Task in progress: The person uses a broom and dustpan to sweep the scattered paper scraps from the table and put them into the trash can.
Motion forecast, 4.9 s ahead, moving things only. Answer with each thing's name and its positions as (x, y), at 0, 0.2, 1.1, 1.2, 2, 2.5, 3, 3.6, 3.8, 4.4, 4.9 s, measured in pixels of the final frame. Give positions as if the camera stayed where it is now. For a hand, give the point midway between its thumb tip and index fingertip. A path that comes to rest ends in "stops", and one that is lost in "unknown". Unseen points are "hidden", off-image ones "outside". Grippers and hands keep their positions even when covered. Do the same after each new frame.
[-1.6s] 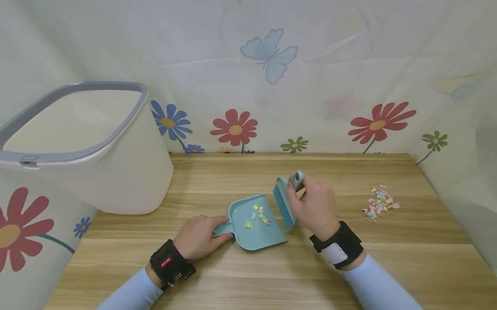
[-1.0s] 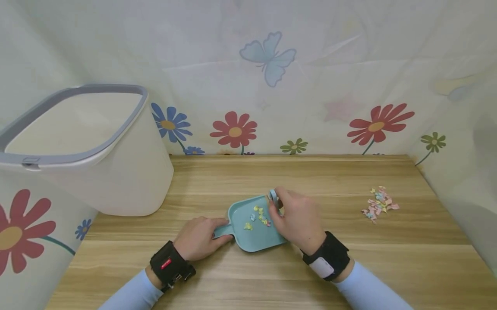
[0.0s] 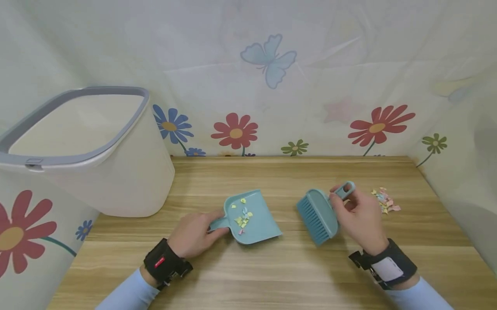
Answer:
teal dustpan: (250, 217) (246, 212) (193, 142) (183, 132) (60, 88) (82, 110) (89, 120) (68, 91) (67, 86) (185, 156) (235, 201)
small teal hand broom: (323, 213) (332, 219) (349, 228) stops
bunch of mostly yellow-green paper scraps: (242, 218) (239, 213) (187, 150) (178, 148) (77, 118) (96, 137) hidden hidden hidden hidden hidden
left hand: (233, 220) (229, 215) (170, 163) (159, 153) (39, 110) (55, 121) (56, 125) (45, 115) (46, 118) (161, 174) (217, 205)
right hand: (334, 193) (345, 198) (366, 210) stops

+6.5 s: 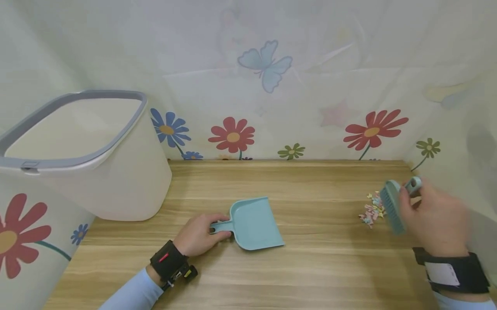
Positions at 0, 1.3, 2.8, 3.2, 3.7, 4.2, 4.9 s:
teal dustpan: (255, 225) (255, 225) (255, 225) (257, 224) (261, 224) stops
small teal hand broom: (396, 202) (378, 199) (318, 198) (312, 197) (305, 204) (295, 212) (286, 202)
pile of pastel paper scraps: (373, 209) (348, 207) (298, 212) (298, 212) (284, 216) (286, 219) (272, 220)
right hand: (406, 190) (384, 189) (325, 188) (316, 193) (311, 190) (298, 198) (292, 199)

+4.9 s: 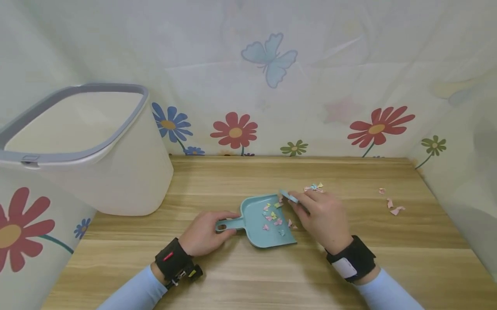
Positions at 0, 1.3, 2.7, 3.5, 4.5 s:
teal dustpan: (265, 221) (263, 221) (260, 224) (209, 152) (57, 82)
small teal hand broom: (288, 200) (289, 215) (326, 211) (348, 217) (353, 216)
pile of pastel paper scraps: (274, 218) (263, 227) (259, 228) (211, 164) (78, 106)
left hand: (243, 221) (242, 224) (241, 220) (178, 169) (22, 102)
right hand: (294, 197) (301, 194) (338, 190) (357, 198) (363, 201)

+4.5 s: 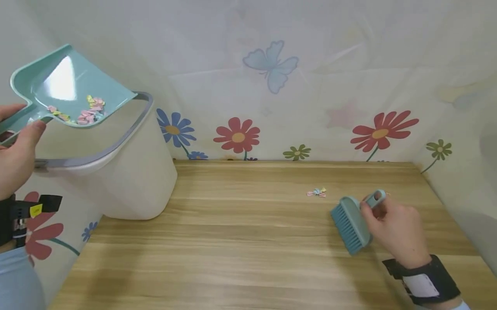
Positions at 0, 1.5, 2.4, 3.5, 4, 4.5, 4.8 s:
teal dustpan: (68, 90) (93, 91) (242, 202) (258, 220) stops
small teal hand broom: (355, 220) (355, 221) (355, 220) (356, 220) (413, 199) (413, 205) (411, 193)
small bunch of mostly pink paper scraps: (396, 211) (396, 211) (396, 211) (396, 211) (396, 211) (397, 209) (350, 203)
left hand: (36, 109) (66, 125) (220, 203) (238, 224) stops
right hand: (365, 205) (366, 203) (366, 203) (366, 203) (426, 192) (428, 195) (428, 182)

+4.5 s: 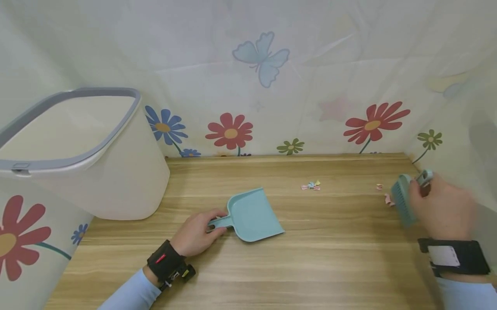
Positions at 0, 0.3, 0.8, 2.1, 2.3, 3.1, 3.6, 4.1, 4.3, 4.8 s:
small teal hand broom: (405, 196) (403, 184) (377, 195) (302, 178) (290, 187) (293, 199) (319, 194) (287, 206) (278, 211) (276, 219)
small bunch of mostly pink paper scraps: (390, 201) (344, 196) (343, 197) (295, 200) (295, 201) (295, 206) (295, 206) (283, 209) (278, 210) (264, 213)
right hand: (419, 186) (419, 173) (386, 181) (308, 180) (305, 188) (311, 196) (322, 182) (288, 206) (280, 213) (274, 216)

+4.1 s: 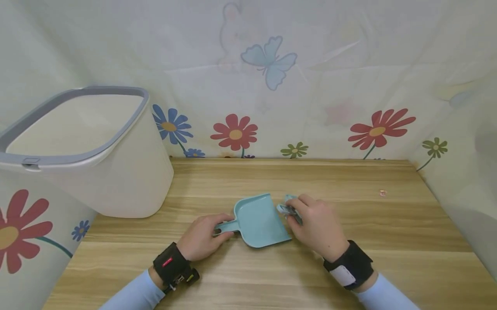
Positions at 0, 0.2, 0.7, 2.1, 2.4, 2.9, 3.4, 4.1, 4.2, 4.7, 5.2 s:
teal dustpan: (259, 221) (259, 221) (260, 222) (262, 222) (268, 226) (260, 219) (256, 220) (237, 186) (231, 177) (187, 137) (120, 98)
small teal hand broom: (290, 208) (282, 213) (279, 221) (300, 207) (300, 210) (304, 206) (287, 212) (333, 208) (340, 209) (361, 212) (371, 215)
small bunch of mostly pink paper scraps: (286, 211) (281, 212) (268, 214) (260, 225) (265, 230) (256, 222) (255, 221) (235, 190) (229, 182) (184, 145) (115, 123)
left hand: (239, 223) (239, 224) (241, 225) (242, 226) (246, 228) (238, 222) (236, 222) (215, 196) (206, 189) (155, 158) (83, 123)
right hand: (291, 208) (283, 215) (277, 218) (306, 197) (308, 193) (312, 191) (295, 200) (342, 193) (348, 194) (370, 197) (380, 195)

